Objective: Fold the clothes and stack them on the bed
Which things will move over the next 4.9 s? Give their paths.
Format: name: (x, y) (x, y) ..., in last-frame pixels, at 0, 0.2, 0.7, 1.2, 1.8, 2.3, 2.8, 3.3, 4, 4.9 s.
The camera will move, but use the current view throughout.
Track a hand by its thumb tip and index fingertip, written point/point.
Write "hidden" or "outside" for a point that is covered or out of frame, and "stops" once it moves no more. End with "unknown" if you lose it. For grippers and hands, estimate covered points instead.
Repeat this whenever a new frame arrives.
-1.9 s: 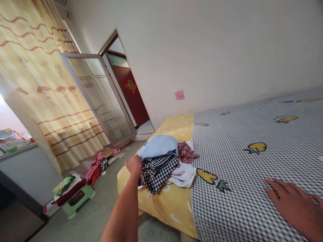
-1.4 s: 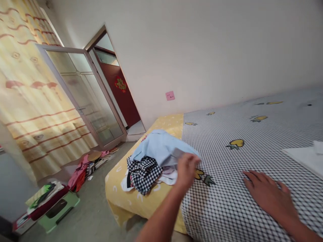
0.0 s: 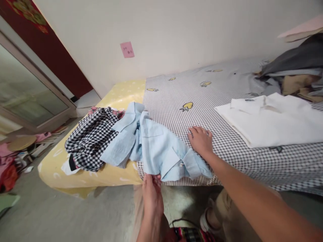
left hand: (149, 169)/(152, 171) (161, 180)/(165, 182) (167, 172)/(163, 171) (161, 175)/(159, 173) (159, 171)/(156, 173) (164, 179)/(162, 180) (163, 175)/(163, 177) (160, 179)/(160, 176) (165, 175)/(158, 175) (155, 172)/(154, 177)

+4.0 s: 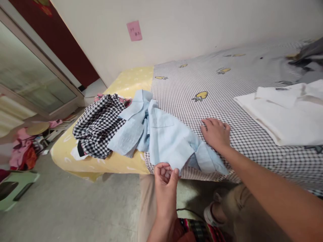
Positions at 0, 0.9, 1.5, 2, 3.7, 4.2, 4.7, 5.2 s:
light blue shirt: (160, 132) (160, 132) (161, 131) (162, 131) hidden (193, 110) (179, 127) (184, 130)
left hand: (176, 167)/(167, 167) (164, 163)/(163, 169) (151, 163)/(151, 161) (155, 154)/(158, 148) unknown
right hand: (203, 125)/(201, 122) (203, 123)/(201, 119) (236, 167)/(228, 172) (223, 168)/(214, 171) unknown

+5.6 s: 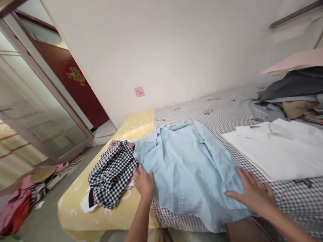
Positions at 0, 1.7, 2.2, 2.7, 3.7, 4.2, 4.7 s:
light blue shirt: (187, 169) (196, 172) (193, 171) (196, 169) (203, 180) (208, 182) (213, 184)
black and white checkered garment: (113, 173) (104, 174) stops
left hand: (151, 172)/(142, 166) (131, 179)/(135, 176) (138, 181)/(140, 177) (171, 198)/(169, 190) (147, 193)/(147, 191) unknown
right hand: (229, 187)/(236, 170) (228, 171)/(228, 173) (231, 171)/(230, 172) (275, 153)/(279, 157) unknown

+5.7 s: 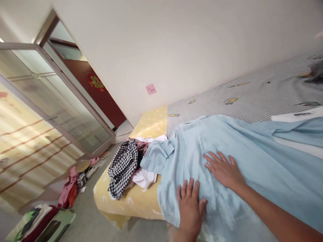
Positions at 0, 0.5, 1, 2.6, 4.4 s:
light blue shirt: (217, 168) (215, 170) hidden (239, 171) (243, 180)
left hand: (201, 196)/(196, 179) (150, 165)/(140, 161) unknown
right hand: (209, 163)/(205, 155) (210, 162)/(206, 155) (211, 162)/(206, 155) (210, 161)/(207, 156) (228, 142)/(221, 139)

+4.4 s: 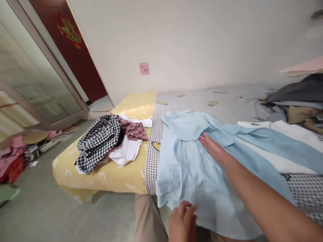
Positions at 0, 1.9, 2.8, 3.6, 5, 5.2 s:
light blue shirt: (207, 165) (209, 166) (208, 157) (209, 146) (202, 144) (204, 144)
left hand: (191, 213)/(194, 207) (177, 204)/(178, 207) (175, 149)/(175, 141) stops
right hand: (204, 134)/(199, 131) (197, 147)/(193, 142) (199, 145)/(194, 142) (223, 111)/(216, 110) (185, 124)/(186, 124) (188, 126)/(189, 125)

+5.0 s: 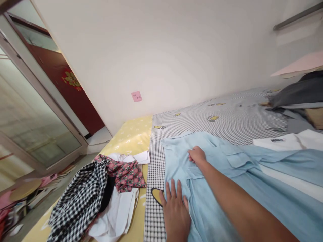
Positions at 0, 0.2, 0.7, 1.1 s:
light blue shirt: (220, 182) (223, 181) (236, 192) (236, 192)
left hand: (186, 195)/(180, 181) (185, 195)/(180, 181) (180, 194)/(179, 180) (180, 193)/(179, 180)
right hand: (189, 152)/(191, 150) (194, 154)/(195, 151) (192, 169)/(189, 159) (220, 194)/(210, 189)

